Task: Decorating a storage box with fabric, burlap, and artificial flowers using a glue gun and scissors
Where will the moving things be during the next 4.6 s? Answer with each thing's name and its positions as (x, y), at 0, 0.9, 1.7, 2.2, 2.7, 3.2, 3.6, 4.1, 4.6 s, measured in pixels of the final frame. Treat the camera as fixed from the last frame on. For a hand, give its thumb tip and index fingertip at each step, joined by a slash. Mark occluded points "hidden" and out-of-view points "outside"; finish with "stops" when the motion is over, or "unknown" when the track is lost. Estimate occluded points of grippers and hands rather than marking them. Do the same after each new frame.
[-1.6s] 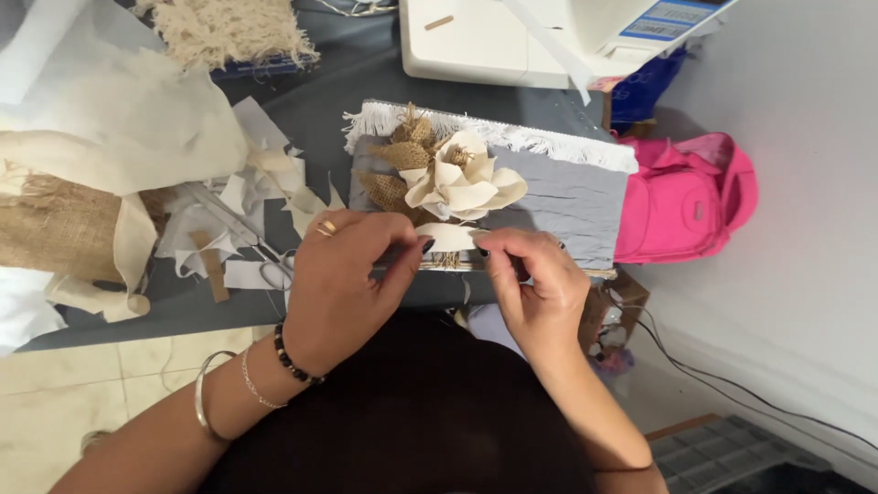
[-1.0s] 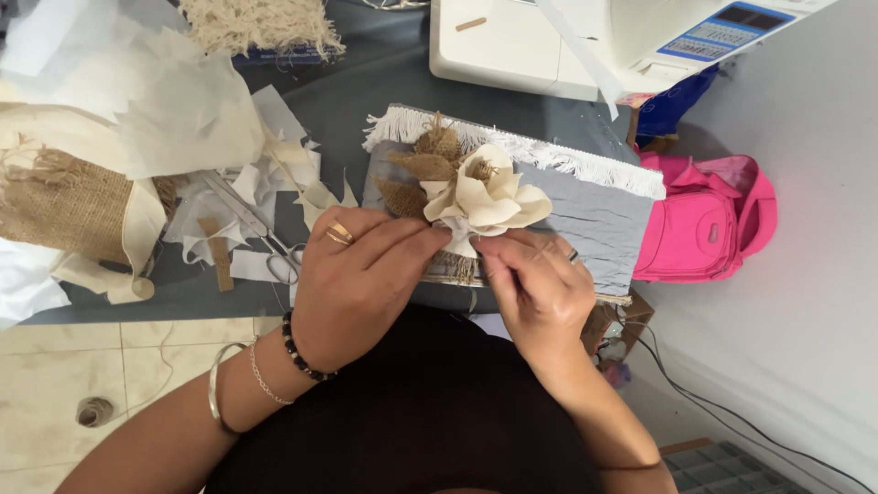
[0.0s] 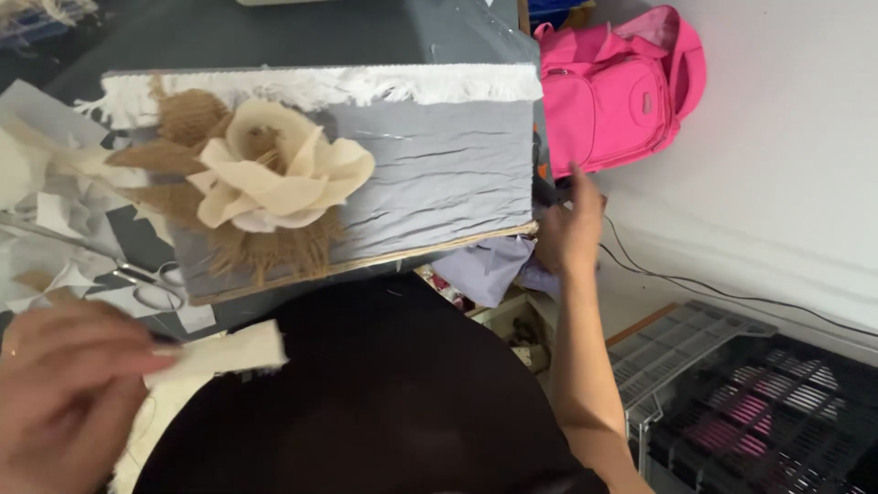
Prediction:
small cream fabric petal: (219, 354) (327, 285) hidden hidden hidden hidden hidden (283, 313) (293, 316)
black hot glue gun with orange trigger: (549, 192) (544, 311) (425, 275) (413, 275) (409, 270) (425, 285) (423, 273) (438, 273) (404, 288)
left hand: (147, 348)/(166, 351) (300, 289)/(300, 287) (267, 305)/(264, 323) (280, 309)/(268, 327) (276, 307)/(264, 328) (269, 309)/(257, 334) (283, 318)/(264, 335) (287, 324)/(276, 332) (294, 326)/(281, 340)
right hand: (557, 213)/(573, 164) (532, 348)/(533, 297) (447, 279)/(442, 259) (426, 284)/(433, 256) (421, 284)/(438, 259) (448, 298)/(453, 276) (430, 287)/(453, 263) (442, 287)/(463, 261) (427, 292)/(435, 273)

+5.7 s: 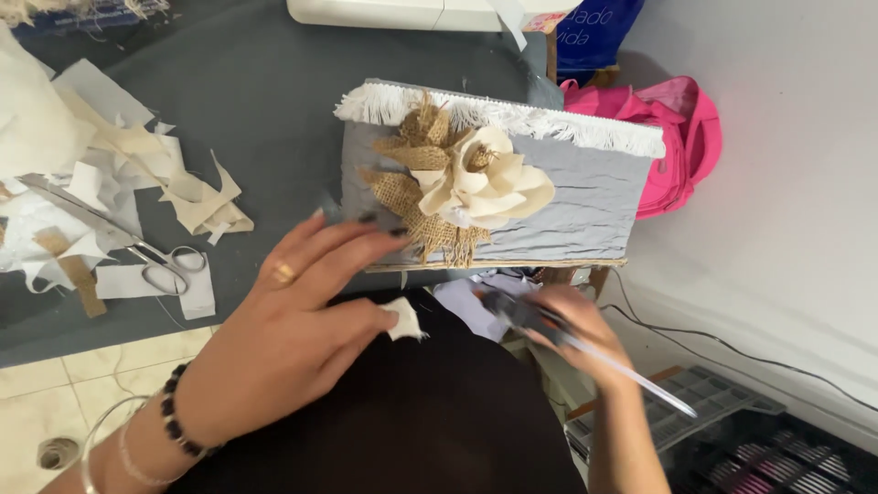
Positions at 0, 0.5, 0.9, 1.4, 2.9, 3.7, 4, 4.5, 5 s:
small cream fabric petal: (403, 320) (428, 295) (468, 321) (460, 241) (454, 210) (454, 207) (466, 214) (460, 209) (458, 196)
black hot glue gun with orange trigger: (519, 312) (482, 268) (473, 269) (458, 273) stops
left hand: (391, 324)/(365, 333) (391, 304)/(405, 290) (425, 332)/(437, 326) (412, 244)/(431, 251) (436, 211)/(426, 209) (447, 232)/(442, 206) (468, 267)/(446, 218) (454, 261)/(448, 211) (453, 262)/(437, 192)
right hand: (523, 335)/(525, 302) (515, 264)/(496, 238) (488, 328)/(484, 285) (503, 248)/(502, 250) (484, 212)/(493, 203) (481, 208)/(491, 205) (501, 222)/(510, 216) (501, 246)/(503, 229) (480, 246)/(490, 221)

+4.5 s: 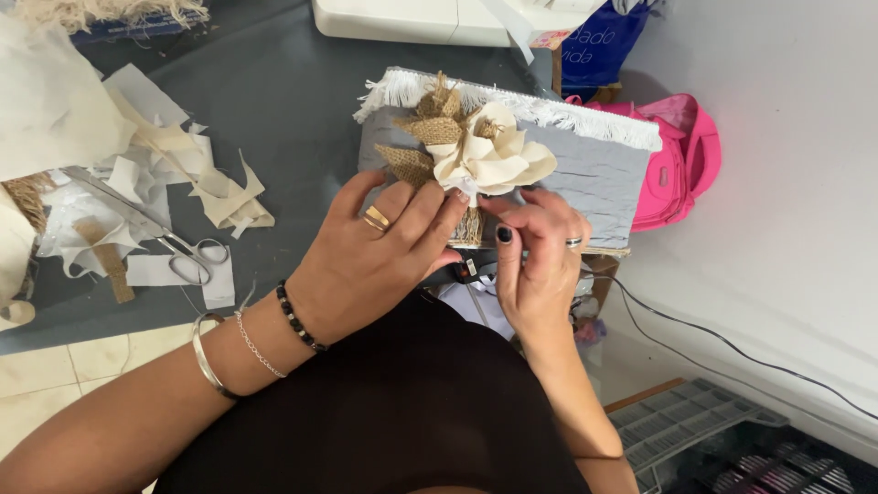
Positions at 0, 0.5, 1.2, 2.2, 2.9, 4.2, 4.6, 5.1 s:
small cream fabric petal: (471, 196) (470, 184) (455, 177) (464, 178) (468, 189) (452, 181) (450, 177) (457, 193)
left hand: (465, 247)/(461, 196) (464, 248)/(451, 178) (453, 236)/(432, 178) (434, 241)/(429, 171) (450, 254)/(451, 186) (429, 264)/(439, 205) (437, 259)/(435, 206) (433, 269)/(439, 208)
right hand: (509, 230)/(510, 216) (489, 228)/(498, 206) (457, 242)/(471, 214) (462, 280)/(486, 242) (463, 283)/(494, 215) (432, 298)/(463, 221) (421, 275)/(460, 209) (447, 301)/(477, 242)

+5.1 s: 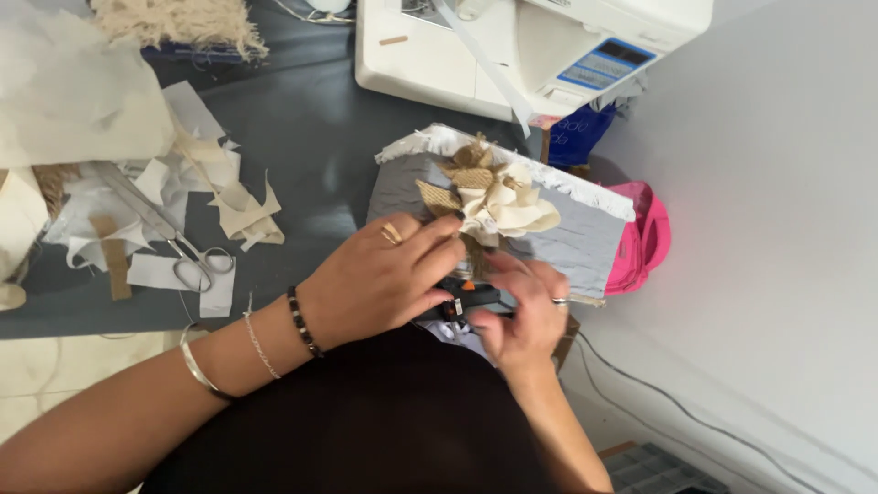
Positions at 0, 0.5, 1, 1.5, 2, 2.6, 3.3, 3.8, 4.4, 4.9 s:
grey fabric-covered storage box with fringe and flower: (499, 217) (499, 217) (499, 217) (499, 217) (499, 217) (499, 217) (499, 217) (499, 217) (499, 217) (518, 243)
small cream fabric petal: (480, 233) (495, 244) (492, 240) (492, 247) (487, 247) (486, 241) (483, 240) (493, 249) (493, 249) hidden
left hand: (451, 296)/(467, 243) (482, 302)/(487, 245) (472, 299)/(477, 239) (474, 304)/(479, 245) (463, 305)/(476, 248) (455, 306)/(474, 246) (458, 305)/(485, 248) (462, 302)/(487, 252) (455, 302)/(466, 261) (436, 306)/(419, 212)
right hand: (464, 324)/(491, 277) (480, 315)/(502, 263) (490, 327)/(500, 266) (508, 327)/(519, 269) (533, 325)/(530, 270) (499, 320)/(508, 258) (455, 314)/(500, 254) (531, 313)/(538, 272) (543, 284)/(570, 287) (603, 288)/(616, 257)

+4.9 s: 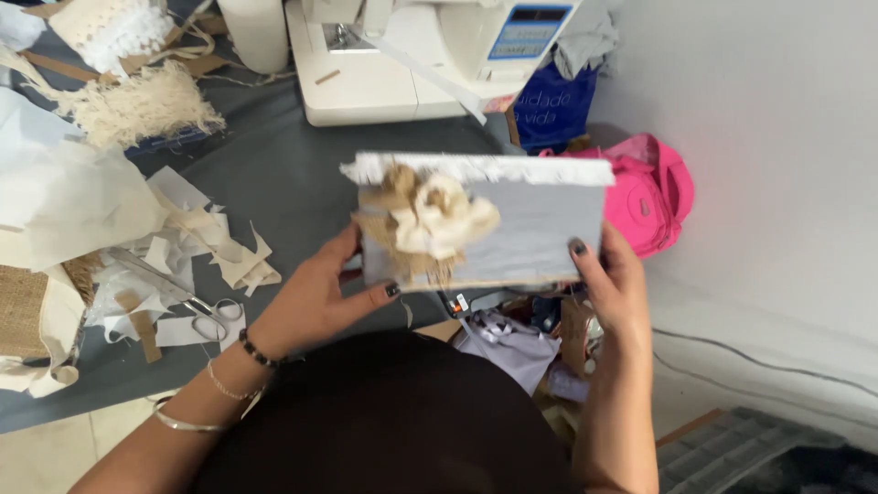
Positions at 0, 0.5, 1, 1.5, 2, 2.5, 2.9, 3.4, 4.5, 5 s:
grey fabric-covered storage box with fringe and flower: (483, 222) (827, 68) outside (692, 89) (435, 199) (368, 181) (373, 186) (381, 181) stops
left hand: (399, 297)/(369, 217) (516, 250)/(523, 35) (593, 247)/outside (457, 251)/(467, 100) (328, 322)/(316, 266) (287, 304)/(272, 263) (284, 297)/(271, 254) (195, 338)/(205, 342) outside outside
right hand: (573, 242)/(582, 209) outside outside (787, 279)/(863, 210) (531, 296)/(557, 260) (472, 264)/(493, 224) (492, 254)/(500, 229) (529, 241)/(524, 260) (226, 208)/(218, 151) (175, 245)/(216, 210)

